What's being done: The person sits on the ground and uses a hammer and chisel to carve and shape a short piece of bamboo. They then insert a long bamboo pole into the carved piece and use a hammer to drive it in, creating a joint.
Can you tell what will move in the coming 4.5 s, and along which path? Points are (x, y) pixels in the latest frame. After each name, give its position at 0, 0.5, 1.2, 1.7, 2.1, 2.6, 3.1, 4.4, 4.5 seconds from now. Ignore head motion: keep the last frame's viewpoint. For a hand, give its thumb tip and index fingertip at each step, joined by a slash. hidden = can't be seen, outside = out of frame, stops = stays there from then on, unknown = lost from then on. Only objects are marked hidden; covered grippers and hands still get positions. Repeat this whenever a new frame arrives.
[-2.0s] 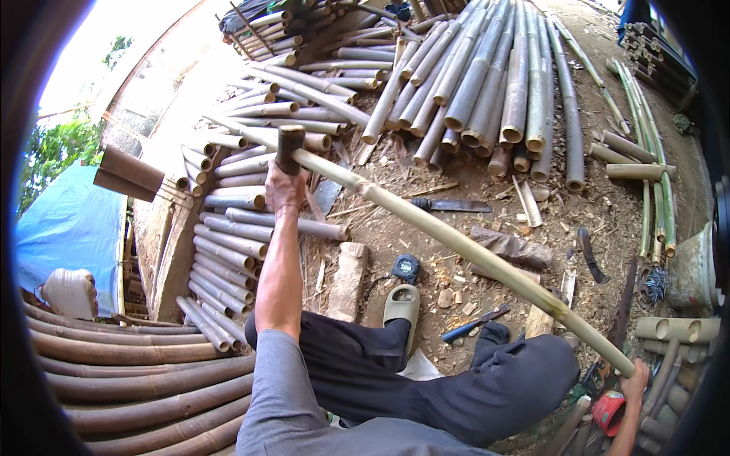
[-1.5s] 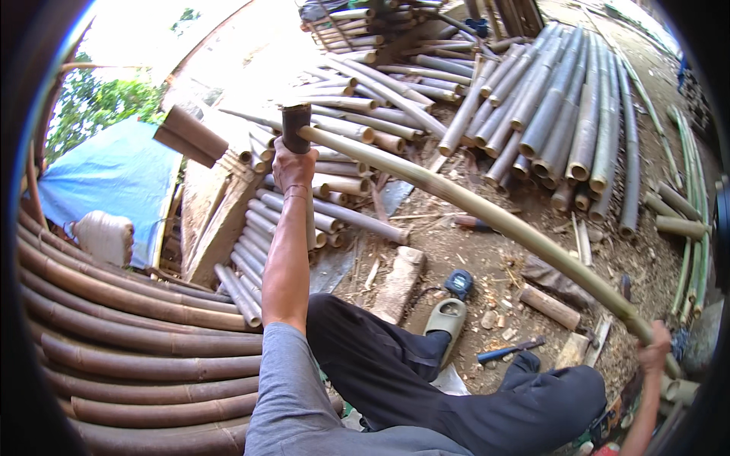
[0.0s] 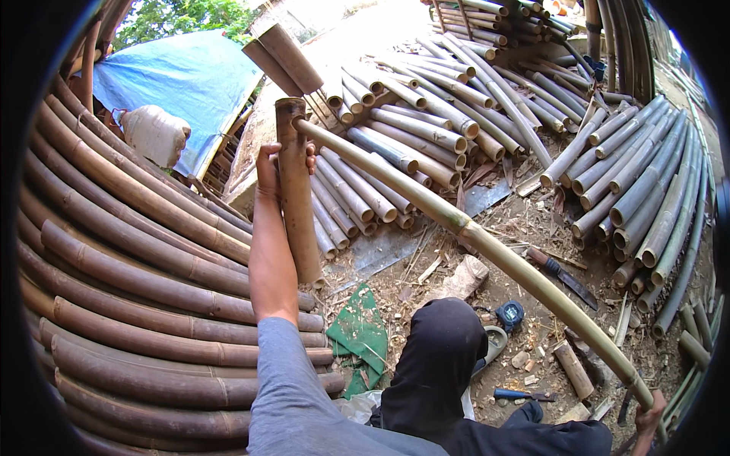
long pale green bamboo pole: (490, 246) (493, 259) (541, 234) (561, 259) (552, 300) (542, 300) (548, 292) (540, 308) (539, 309)
short brown bamboo piece with cross hole: (297, 194) (300, 181) (485, 235) (525, 262) (542, 351) (536, 361) (543, 367) (548, 388) (547, 389)
left hand: (276, 144)/(310, 139) (290, 134)/(328, 139) (514, 223)/(515, 224) (555, 243)/(550, 254) (565, 344)/(559, 345) (563, 354)/(555, 354) (569, 364)/(567, 360) (569, 394)/(568, 374) (567, 395)/(567, 375)
right hand: (641, 400)/(650, 401) (630, 417)/(642, 416) (595, 338)/(608, 326) (634, 419)/(644, 416) (597, 412)/(607, 406) (587, 409)/(595, 409) (574, 422)/(574, 420) (578, 419)/(586, 416) (578, 420)/(586, 417)

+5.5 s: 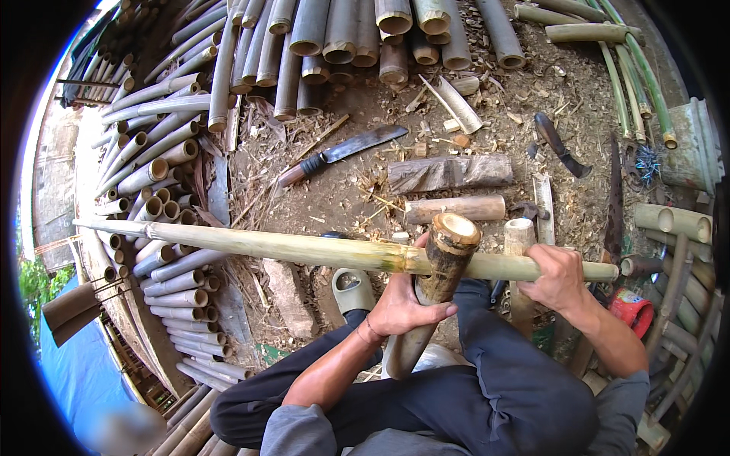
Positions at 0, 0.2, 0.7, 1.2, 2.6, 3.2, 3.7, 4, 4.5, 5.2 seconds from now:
long pale green bamboo pole: (331, 253) (335, 253) (336, 250) (328, 209) (363, 178) (212, 165) (195, 179) (230, 182) (264, 199) (324, 253)
short brown bamboo piece with cross hole: (431, 296) (430, 296) (431, 292) (421, 300) (416, 325) (304, 239) (275, 235) (343, 228) (393, 261) (415, 283)
left hand: (451, 312)/(435, 253) (452, 308)/(447, 275) (453, 306)/(449, 267) (452, 282)/(437, 239) (464, 289)/(452, 245) (336, 235)/(319, 203) (300, 221)/(283, 203) (364, 238)/(335, 213) (422, 255)/(389, 228) (435, 257)/(416, 249)
right hand: (518, 277)/(532, 261) (520, 277)/(533, 260) (514, 273)/(531, 260) (515, 280)/(518, 269) (511, 318)/(519, 319) (412, 283)/(403, 234) (387, 252)/(366, 210) (444, 253)/(438, 217) (470, 254)/(476, 233) (493, 241)/(490, 221)

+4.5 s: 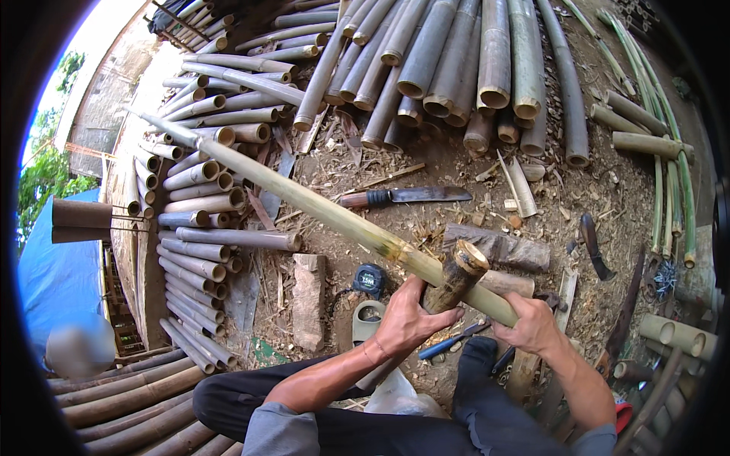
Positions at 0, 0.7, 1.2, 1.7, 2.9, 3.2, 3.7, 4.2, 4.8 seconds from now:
long pale green bamboo pole: (331, 214) (366, 282) (357, 297) (366, 301) (408, 247) (419, 242) (421, 243) (419, 239) (427, 249)
short brown bamboo piece with cross hole: (431, 310) (438, 334) (456, 325) (452, 328) (463, 304) (474, 302) (483, 305) (479, 306) (492, 283)
short tan bamboo offcut: (500, 284) (500, 284) (500, 284) (500, 284) (500, 284) (510, 289) (575, 337) (563, 376) (506, 367)
left hand: (459, 313)/(436, 281) (462, 317)/(446, 305) (472, 336)/(459, 302) (469, 343)/(456, 316) (480, 285)/(467, 278) (491, 276)/(478, 268) (504, 278)/(486, 275) (504, 274)/(475, 273) (389, 270)/(383, 265)
right hand: (495, 323)/(505, 307) (513, 318)/(516, 300) (513, 333)/(519, 310) (517, 338)/(523, 313) (508, 307)/(518, 284) (525, 301)/(523, 282) (564, 371)/(586, 367) (532, 398)/(543, 405) (485, 390)/(501, 393)

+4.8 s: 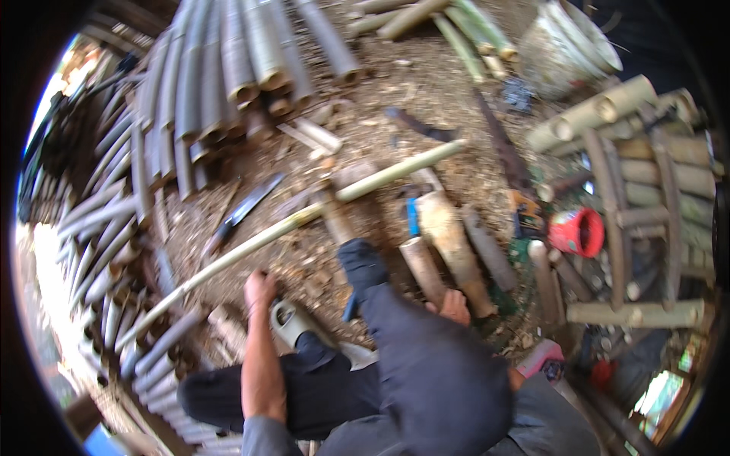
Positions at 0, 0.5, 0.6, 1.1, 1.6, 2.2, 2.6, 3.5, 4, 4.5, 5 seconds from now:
long pale green bamboo pole: (279, 229) (279, 229) (279, 229) (279, 229) (279, 229) (279, 229) (279, 229) (279, 229) (273, 243) stops
claw hammer with blue handle: (414, 219) (414, 219) (414, 219) (414, 219) (414, 219) (414, 219) (414, 219) (418, 227) (431, 213) (435, 195) (432, 196)
small metal nail: hidden hidden hidden hidden hidden hidden (343, 265) (278, 245) (249, 235) stops
left hand: (266, 278)/(262, 278) (293, 277)/(289, 278) (279, 285)/(275, 287) (260, 313)/(255, 317) (292, 298)/(289, 300) (309, 260)/(301, 254) (346, 271)/(341, 266) (286, 234)/(281, 233) (254, 232)/(249, 229) stops
right hand: (426, 305)/(445, 295) (529, 129)/(534, 128) (510, 119)/(521, 119) (532, 110)/(534, 114) (543, 81)/(541, 84) (327, 251)/(331, 246) (344, 261)/(348, 262) (425, 265)/(430, 244) (444, 252)/(438, 254) (448, 222)/(440, 215) (441, 228)/(434, 218)

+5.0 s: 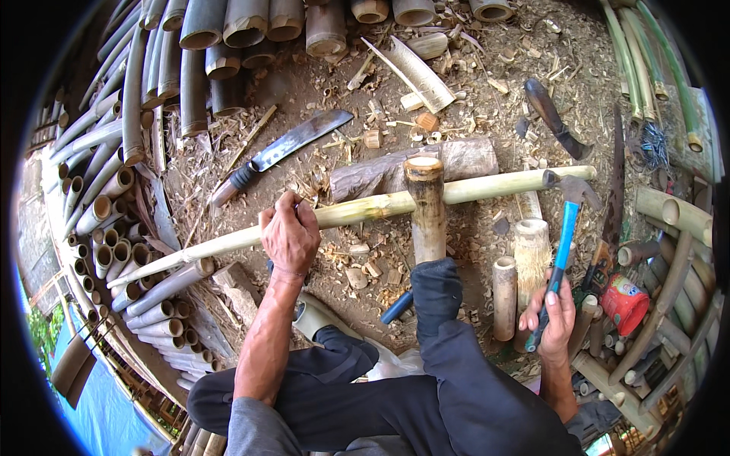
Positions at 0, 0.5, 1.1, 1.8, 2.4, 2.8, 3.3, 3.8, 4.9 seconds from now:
long pale green bamboo pole: (331, 215) (325, 213) (325, 213) (325, 213) (325, 213) (325, 213) (325, 213) (283, 218) (307, 213)
claw hammer with blue handle: (563, 249) (526, 257) (477, 256) (539, 259) (534, 266) (537, 265) (505, 261) (536, 264) (490, 264)
small metal nail: (297, 204) (412, 208) (424, 206) hidden hidden (423, 195) (430, 196) hidden hidden
left hand: (303, 203)/(296, 194) (415, 215)/(407, 210) (425, 212)/(416, 207) (424, 211)/(417, 209) (406, 197)/(399, 188) (420, 201)/(417, 193) (426, 204)/(426, 195) (406, 209)/(391, 175) (368, 198)/(366, 191)
right hand: (553, 291)/(548, 269) (514, 294)/(519, 270) (476, 269)/(484, 253) (520, 275)/(511, 273) (520, 281)/(512, 281) (518, 276)/(512, 272) (493, 284)/(495, 263) (521, 281)/(521, 262) (487, 281)/(491, 258)

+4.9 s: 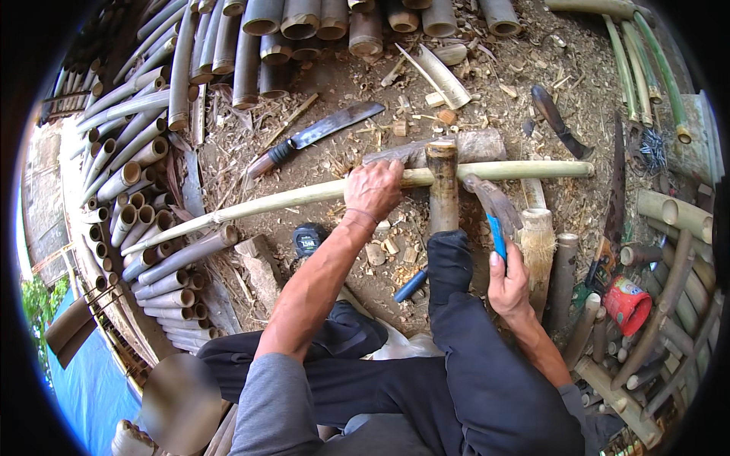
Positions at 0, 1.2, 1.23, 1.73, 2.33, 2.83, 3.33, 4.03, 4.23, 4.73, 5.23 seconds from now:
long pale green bamboo pole: (336, 189) (336, 190) (337, 189) (338, 187) (319, 165) (206, 206) (71, 280) (69, 257) (140, 213) (354, 226) (355, 203)
short brown bamboo piece with cross hole: (444, 194) (444, 194) (444, 194) (444, 194) (442, 229) (398, 312) (100, 372) (83, 272) (210, 111) (444, 140) (419, 118)
claw hammer with blue handle: (497, 236) (519, 258) (523, 263) (507, 249) (540, 271) hidden hidden hidden (542, 307) (542, 307) (543, 293)
left hand: (392, 181)/(391, 175) (390, 177)/(389, 174) (390, 177)/(389, 173) (391, 176)/(390, 172) (242, 192)/(260, 180) (79, 271)/(97, 249) (83, 338)/(76, 279) (69, 321)/(65, 265) (133, 243)/(169, 213) (411, 214)/(418, 212) (387, 235)/(381, 237)
right hand: (495, 254)/(498, 235) (500, 266)/(499, 256) (499, 269)/(499, 259) (485, 247)/(491, 247) (539, 290)/(556, 278) (557, 236)/(569, 203) outside/(182, 436) (378, 428)/(342, 355) (538, 211)/(551, 186) (572, 196)/(572, 186) (529, 279)/(548, 256)

